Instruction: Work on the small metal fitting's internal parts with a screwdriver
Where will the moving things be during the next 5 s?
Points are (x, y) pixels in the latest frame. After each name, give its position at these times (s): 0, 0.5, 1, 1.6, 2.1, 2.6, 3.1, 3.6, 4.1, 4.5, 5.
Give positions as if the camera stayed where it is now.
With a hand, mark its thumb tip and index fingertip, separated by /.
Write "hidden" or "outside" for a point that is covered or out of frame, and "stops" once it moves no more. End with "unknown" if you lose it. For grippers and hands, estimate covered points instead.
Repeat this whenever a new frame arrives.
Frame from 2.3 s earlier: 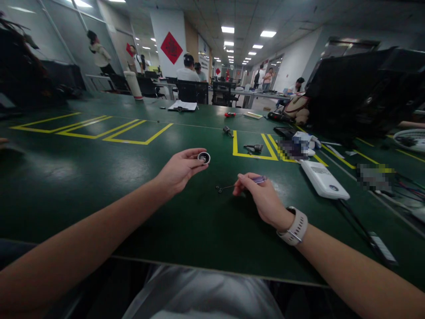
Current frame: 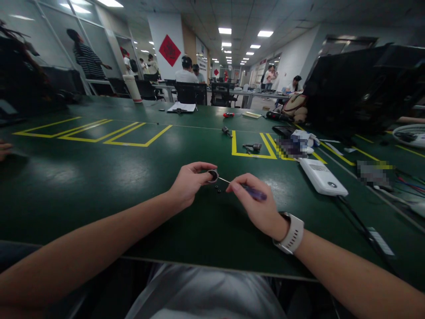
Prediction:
small cylindrical metal fitting: (212, 175) (208, 162) (211, 160) (215, 172) (214, 176) (205, 161) (208, 161) (213, 170) (217, 174) (213, 176) (194, 155)
purple-handled screwdriver: (244, 188) (245, 182) (240, 192) (240, 193) (235, 196) (243, 182) (245, 185) (245, 190) (237, 191) (236, 194) (238, 187)
tiny metal ring: (216, 187) (216, 187) (216, 187) (216, 187) (216, 187) (216, 187) (225, 193) hidden hidden hidden hidden
left hand: (218, 176)/(217, 168) (209, 168)/(206, 155) (211, 162)/(215, 154) (220, 175)/(221, 164) (220, 175)/(220, 168) (210, 166)/(205, 155) (209, 164)/(210, 155) (216, 171)/(217, 162) (220, 176)/(222, 167) (218, 173)/(222, 169) (202, 164)/(200, 150)
right hand: (230, 187)/(227, 193) (236, 176)/(236, 186) (231, 187)/(236, 200) (231, 191)/(228, 195) (226, 195)/(224, 200) (235, 175)/(233, 184) (234, 181)/(236, 194) (237, 185)/(235, 194) (229, 191)/(226, 194) (226, 193)/(224, 197) (228, 186)/(226, 190)

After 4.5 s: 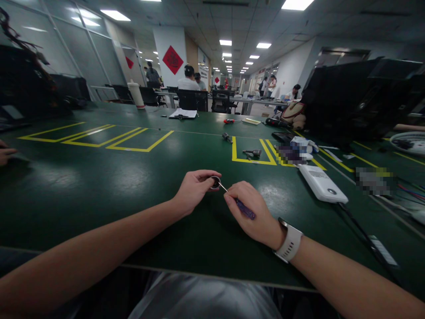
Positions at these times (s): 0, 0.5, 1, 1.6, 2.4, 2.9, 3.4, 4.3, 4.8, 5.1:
small cylindrical metal fitting: (214, 183) (196, 161) (215, 176) (218, 183) stops
purple-handled screwdriver: (236, 200) (239, 194) (251, 186) (249, 192) (246, 191) (246, 187) (243, 190) (242, 191) (243, 190) (241, 187)
left hand: (219, 179)/(223, 176) (203, 170)/(201, 156) (223, 182)/(217, 174) (227, 186)/(220, 186) (225, 183)/(220, 185) (224, 184)/(221, 186) (220, 186)/(220, 190) (219, 185)/(218, 186) (219, 186)/(219, 187) (218, 186)/(218, 189)
right hand: (227, 200)/(225, 204) (229, 193)/(227, 197) (248, 176)/(241, 188) (238, 189)/(235, 195) (236, 186)/(233, 193) (241, 181)/(237, 187) (236, 182)/(235, 188) (229, 189)/(225, 191) (234, 186)/(229, 192) (239, 182)/(231, 185)

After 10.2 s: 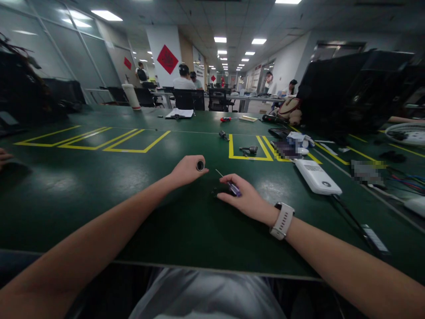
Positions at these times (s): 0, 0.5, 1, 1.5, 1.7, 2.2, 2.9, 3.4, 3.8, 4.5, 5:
small cylindrical metal fitting: (200, 165) (191, 153) (192, 153) (196, 161) (198, 161) (206, 167) (213, 175) (212, 176) (208, 166) (210, 167) (214, 174)
purple-handled screwdriver: (230, 184) (214, 177) (223, 191) (240, 189) (239, 191) (236, 196) (232, 198) (233, 198) (241, 191) (237, 203) (238, 197)
tiny metal ring: hidden hidden hidden (220, 209) (220, 209) (216, 185) hidden hidden hidden hidden hidden
left hand: (209, 171)/(202, 170) (207, 156)/(194, 159) (210, 146)/(201, 158) (198, 161)/(199, 157) (200, 165)/(201, 155) (206, 173)/(212, 160) (217, 176)/(220, 167) (217, 175)/(220, 169) (212, 172)/(209, 160) (212, 170)/(212, 161) (218, 177)/(219, 167)
right hand: (220, 194)/(220, 183) (206, 182)/(206, 182) (219, 201)/(215, 198) (235, 178)/(240, 190) (233, 179)/(238, 192) (226, 195)/(227, 202) (225, 198)/(222, 202) (226, 196)/(224, 201) (235, 179)/(242, 192) (226, 199)/(234, 213) (228, 196)/(227, 201)

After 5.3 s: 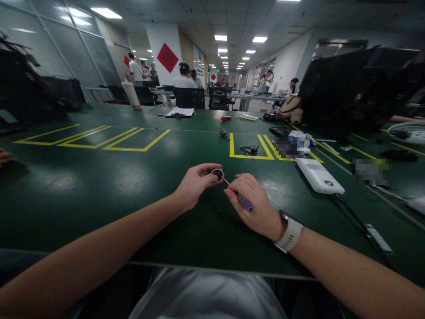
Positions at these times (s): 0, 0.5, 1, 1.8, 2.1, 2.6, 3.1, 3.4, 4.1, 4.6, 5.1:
small cylindrical metal fitting: (217, 175) (216, 176) (207, 165) (210, 164) (215, 169) (221, 176) (218, 179) (218, 179) (216, 177) (215, 176) (203, 162)
purple-handled screwdriver: (238, 195) (235, 197) (243, 184) (236, 202) (243, 198) (242, 194) (239, 196) (237, 195) (236, 195) (234, 194) (242, 181)
tiny metal ring: (219, 210) (219, 210) (219, 210) (218, 203) (220, 182) hidden hidden hidden hidden hidden hidden
left hand: (221, 177)/(222, 168) (222, 174)/(223, 170) (213, 171)/(208, 159) (211, 168)/(212, 158) (216, 171)/(214, 163) (222, 178)/(224, 169) (222, 176)/(224, 172) (222, 175)/(224, 172) (220, 173)/(222, 170) (219, 173)/(221, 170) (210, 169)/(207, 156)
right hand: (227, 193)/(227, 198) (225, 195)/(224, 199) (239, 173)/(232, 186) (226, 197)/(229, 211) (234, 193)/(229, 199) (232, 190)/(228, 193) (230, 194)/(226, 195) (229, 193)/(224, 195) (228, 193)/(223, 194) (226, 193)/(222, 194) (231, 179)/(228, 183)

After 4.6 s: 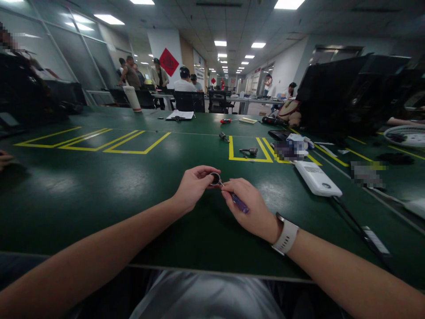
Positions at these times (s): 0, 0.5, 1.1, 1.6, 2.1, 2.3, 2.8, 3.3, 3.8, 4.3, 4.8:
small cylindrical metal fitting: (215, 179) (203, 165) (213, 184) (216, 189) (215, 188) stops
purple-handled screwdriver: (234, 197) (241, 184) (244, 183) (240, 203) (242, 187) (240, 197) (240, 186) (240, 192) (237, 189) stops
left hand: (219, 175)/(221, 172) (210, 172)/(207, 159) (225, 189)/(219, 186) (223, 190)/(218, 193) (222, 189)/(218, 191) (220, 189)/(217, 191) (221, 188)/(217, 190) (217, 188)/(217, 190) stops
right hand: (226, 196)/(221, 197) (231, 182)/(228, 185) (245, 173)/(237, 184) (230, 198)/(226, 207) (237, 182)/(230, 191) (231, 194)/(225, 198) (238, 181)/(234, 187) (231, 190)/(225, 198) (234, 182)/(230, 188) (228, 189)/(224, 196) (231, 185)/(225, 192)

